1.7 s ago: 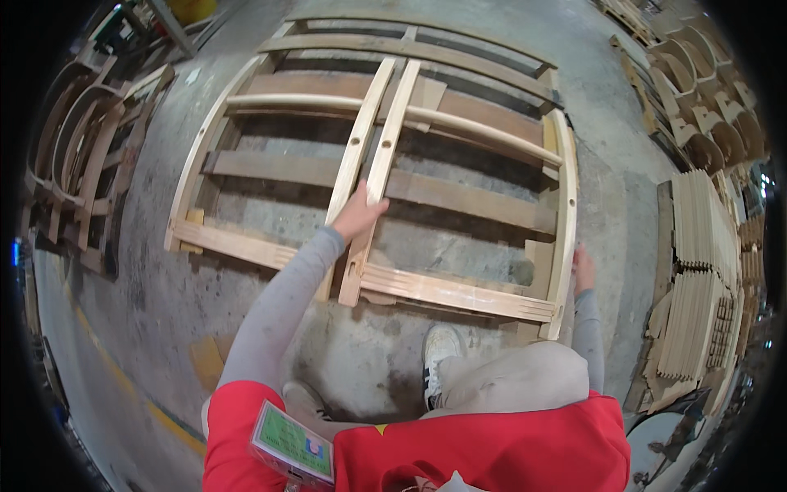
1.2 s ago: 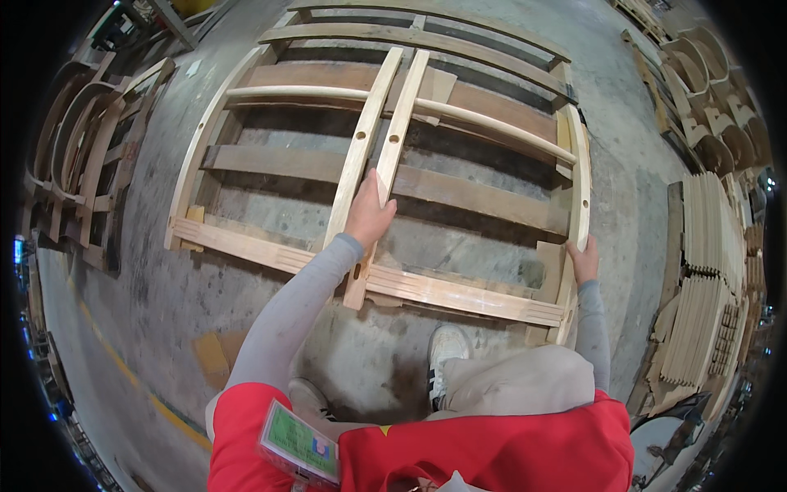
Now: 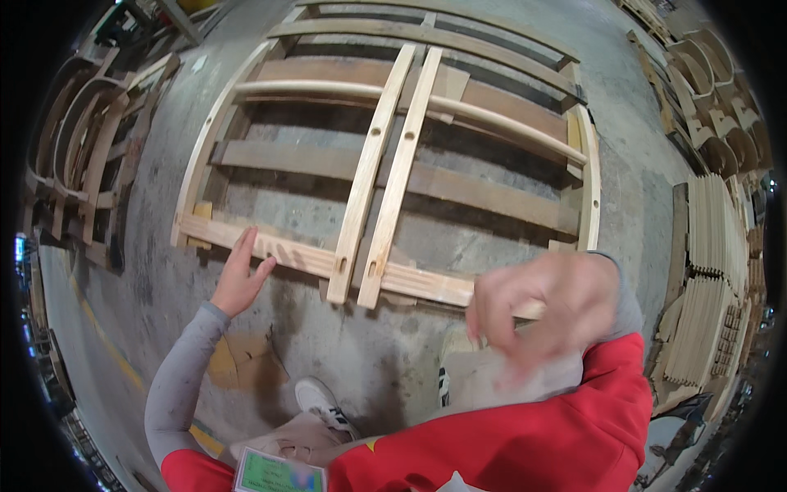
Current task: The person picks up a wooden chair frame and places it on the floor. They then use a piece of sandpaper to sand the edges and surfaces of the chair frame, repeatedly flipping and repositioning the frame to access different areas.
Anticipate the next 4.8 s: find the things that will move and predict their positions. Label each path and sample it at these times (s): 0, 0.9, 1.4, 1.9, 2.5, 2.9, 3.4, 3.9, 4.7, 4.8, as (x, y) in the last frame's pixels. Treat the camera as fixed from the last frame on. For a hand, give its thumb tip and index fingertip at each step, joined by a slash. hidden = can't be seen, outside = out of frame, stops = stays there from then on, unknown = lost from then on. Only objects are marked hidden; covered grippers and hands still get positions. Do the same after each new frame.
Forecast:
beige cardboard piece: (448, 90) (448, 90) (448, 90) (435, 97) (479, 80) (436, 84) (419, 87) stops
left hand: (269, 259)/(253, 226) (288, 248)/(280, 208) (396, 149)/(377, 119) (415, 133)/(391, 121) (406, 127)/(387, 123) (407, 125)/(387, 120) (416, 129)/(391, 123) (410, 136)/(392, 134) (383, 181)/(374, 160) (386, 182)/(383, 164)
right hand: (535, 355)/(506, 370) (435, 35)/(435, 33) (462, 69)/(472, 75) (450, 82)/(452, 81) (513, 89)/(514, 88) (458, 99)/(459, 98) (461, 97)/(467, 102) (501, 131)/(488, 118) (574, 206)/(578, 199) (573, 209)/(579, 199)

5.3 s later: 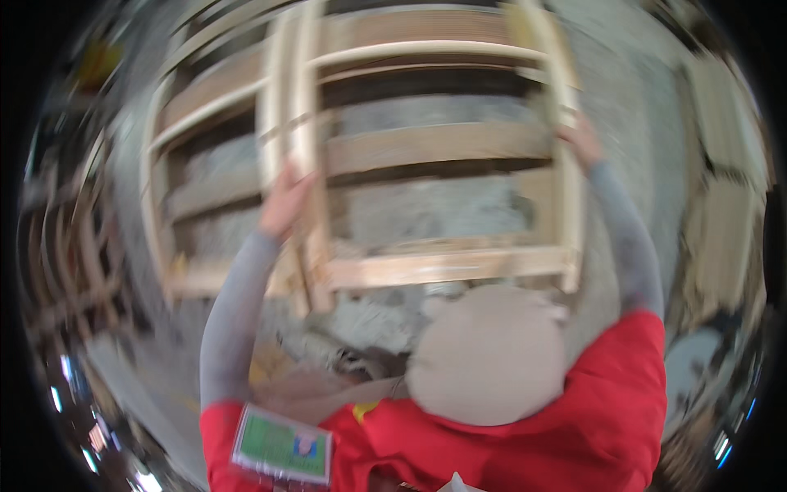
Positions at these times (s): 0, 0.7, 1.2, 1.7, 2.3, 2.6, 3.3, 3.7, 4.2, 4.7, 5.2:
light wooden chair frame: (443, 141) (426, 133) stops
light wooden chair frame: (215, 178) (215, 178) (215, 178) (220, 200) (239, 178) (231, 180) (170, 239) (170, 239) (221, 174) (221, 181) (223, 180)
yellow cardboard square: (245, 364) (245, 364) (245, 364) (245, 364) (245, 364) (245, 364) (200, 368) (131, 213) (189, 90) (173, 110) (167, 121)
left hand: (316, 172)/(306, 156) (323, 176)/(296, 148) (223, 281)/(214, 280) (249, 267)/(256, 265) (240, 304)/(245, 300) (270, 361)/(276, 364) (208, 369)/(208, 365) (139, 241)/(143, 231) (169, 206)/(163, 208) (166, 209)/(161, 212) (167, 210)/(162, 215)
right hand: (560, 131)/(565, 111) (571, 124)/(580, 99) (301, 59)/(307, 21) (272, 102)/(257, 90) (285, 56)/(274, 54) (284, 57)/(273, 55) (224, 162)/(215, 147) (136, 211)/(142, 202) (202, 77)/(202, 69) (185, 100)/(184, 96) (183, 111)/(181, 110)

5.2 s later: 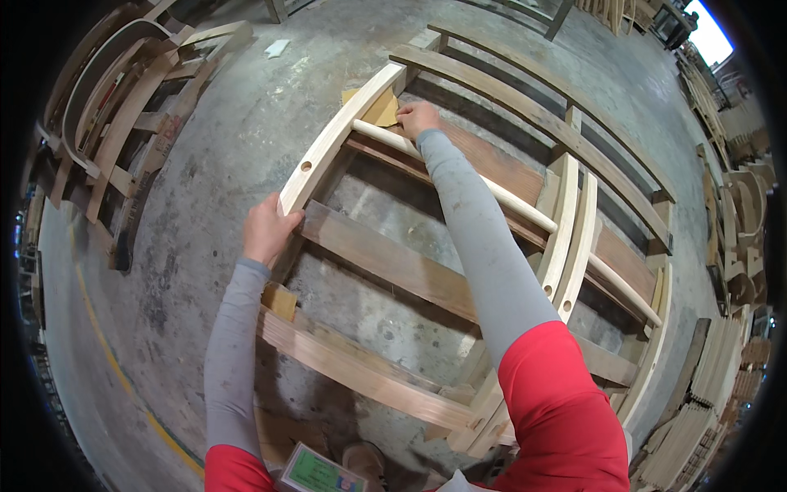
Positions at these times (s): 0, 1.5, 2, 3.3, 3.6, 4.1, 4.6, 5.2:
light wooden chair frame: (406, 252) (418, 241) stops
yellow cardboard square: (373, 107) (390, 110) stops
left hand: (300, 213)/(282, 208) (240, 258)/(217, 236) (223, 272)/(205, 253) (227, 276)/(211, 249) (222, 282)/(208, 260) (224, 290)/(210, 262) (218, 293)/(206, 265) (215, 289)/(206, 262)
right hand: (398, 118)/(394, 114) (593, 353)/(594, 344) (590, 347)/(593, 339) (602, 334)/(595, 327) (596, 328)/(590, 322) stops

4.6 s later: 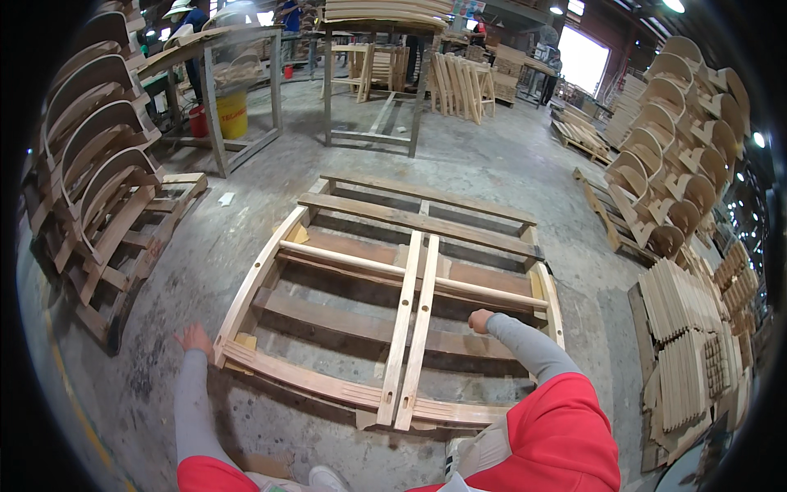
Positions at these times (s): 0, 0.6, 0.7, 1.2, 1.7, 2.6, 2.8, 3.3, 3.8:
left hand: (205, 340)/(198, 323) (204, 337)/(197, 322) (202, 338)/(195, 322) (200, 342)/(195, 326) (199, 343)/(196, 331) (236, 330)/(229, 331) (228, 333)/(225, 335) (229, 332)/(229, 329) (227, 335)/(229, 329)
right hand: (478, 327)/(470, 327) (478, 325)/(473, 325) (478, 326)/(472, 326) (479, 327)/(474, 327) (476, 325)/(471, 326) (433, 311)/(431, 310) (405, 322)/(409, 309) (398, 315)/(417, 290) (395, 319)/(413, 299)

